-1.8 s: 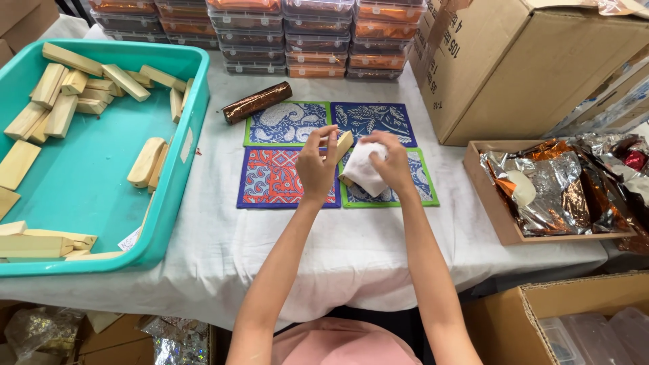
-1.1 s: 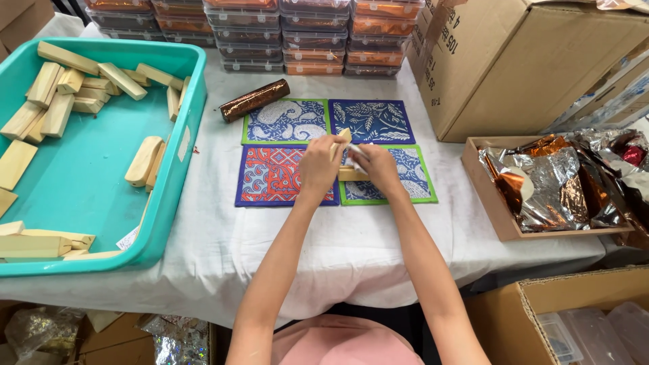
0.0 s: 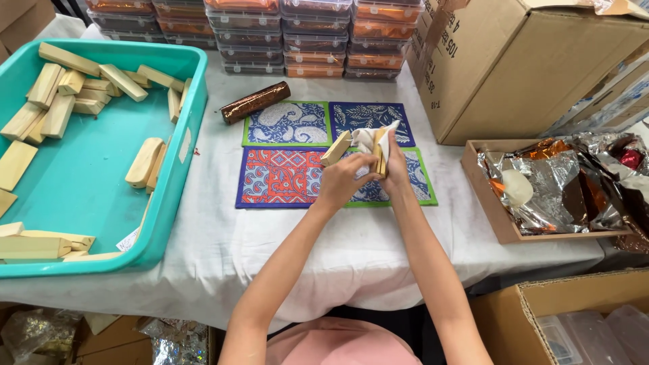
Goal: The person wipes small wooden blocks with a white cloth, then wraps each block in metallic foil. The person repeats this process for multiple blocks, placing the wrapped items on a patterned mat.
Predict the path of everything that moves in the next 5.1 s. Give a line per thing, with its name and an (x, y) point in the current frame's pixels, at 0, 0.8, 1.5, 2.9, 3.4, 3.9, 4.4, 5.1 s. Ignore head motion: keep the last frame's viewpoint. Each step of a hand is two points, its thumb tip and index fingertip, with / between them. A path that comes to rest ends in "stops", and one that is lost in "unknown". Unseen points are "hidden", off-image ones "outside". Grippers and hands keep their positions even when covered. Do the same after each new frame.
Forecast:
white cloth: (371, 141) (386, 151) (367, 147) (377, 136) (385, 147) (368, 143) (377, 142) (366, 133)
small wooden block: (380, 151) (370, 144) (372, 144) (366, 157) (365, 135) (362, 136) (364, 142) (375, 144)
left hand: (378, 176)/(375, 160) (354, 146)/(353, 143) (372, 172)/(349, 127) (370, 167)/(359, 134) (359, 150)/(352, 135) (372, 167)/(374, 146) (347, 141)/(346, 129) (373, 171)/(377, 148)
right hand: (398, 132)/(382, 127) (387, 131)/(375, 130) (384, 132)/(366, 129) (374, 137)/(367, 139) (409, 134)/(383, 123) (382, 137)/(364, 136) (380, 135)/(370, 132) (392, 135)/(372, 132)

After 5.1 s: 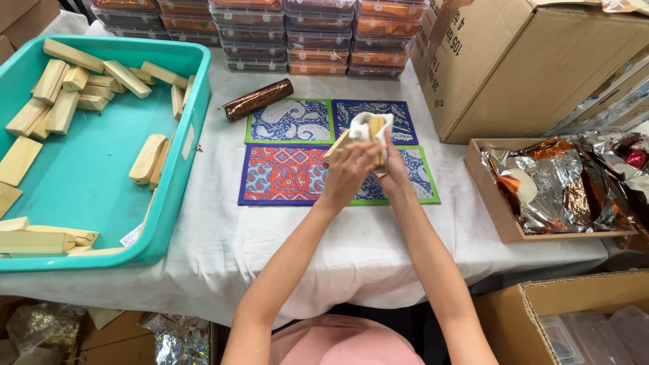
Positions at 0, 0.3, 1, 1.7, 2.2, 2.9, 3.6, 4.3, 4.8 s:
white cloth: (367, 130) (363, 145) (362, 143) (379, 133) (374, 132) (380, 129) (390, 133) (443, 146) (450, 146)
small wooden block: (377, 140) (353, 123) (340, 186) stops
small wooden block: (338, 147) (333, 139) (322, 120) (375, 154) (376, 145) (367, 146) (369, 152) (363, 146) (363, 147)
left hand: (374, 168)/(378, 145) (359, 157)/(341, 120) (315, 130)/(308, 123) (380, 172)/(370, 132) (379, 171)/(366, 135) (368, 166)/(365, 134) (367, 164)/(364, 138) (360, 158)/(360, 133) (361, 158)/(361, 134)
right hand: (393, 132)/(373, 129) (368, 135)/(359, 129) (365, 138)/(361, 143) (391, 131)/(376, 128) (385, 131)/(379, 123) (383, 136)/(381, 126) (390, 133)/(389, 128) (439, 142)/(461, 141) (444, 144)/(460, 142)

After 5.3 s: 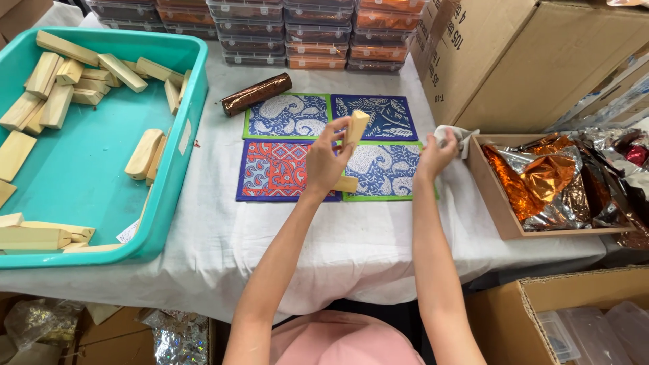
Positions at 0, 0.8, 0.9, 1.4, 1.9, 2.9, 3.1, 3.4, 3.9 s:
small wooden block: (343, 184) (352, 144) (359, 132) (359, 139) (361, 136) (357, 143) stops
small wooden block: (355, 130) (314, 122) (316, 123) (335, 135) (337, 135) (347, 138) (349, 138) (352, 138) (358, 137)
left hand: (353, 143)/(348, 118) (313, 120)/(299, 108) (316, 119)/(303, 109) (345, 142)/(329, 130) (349, 149)/(331, 135) (348, 137)/(343, 132) (349, 137)/(344, 132) (353, 138)/(348, 132) (350, 155)/(350, 128)
right hand: (432, 134)/(448, 129) (350, 156)/(352, 142) (357, 139)/(363, 131) (353, 144)/(360, 129) (356, 143)/(363, 126) (355, 142)/(355, 129) (356, 140)/(355, 129) (358, 137)/(355, 132) (384, 123)/(382, 113)

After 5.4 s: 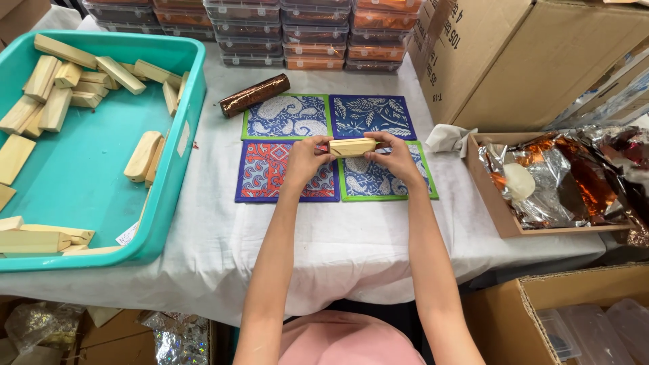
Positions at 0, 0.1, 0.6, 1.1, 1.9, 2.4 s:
left hand: (334, 159)/(332, 138) (333, 156)/(333, 136) (335, 155)/(332, 134) (342, 148)/(327, 125) (330, 136)/(328, 123) (331, 137)/(330, 126)
right hand: (362, 157)/(362, 134) (364, 155)/(364, 134) (363, 158)/(365, 135) (364, 149)/(373, 129) (574, 161)/(586, 161) (568, 190)/(591, 189)

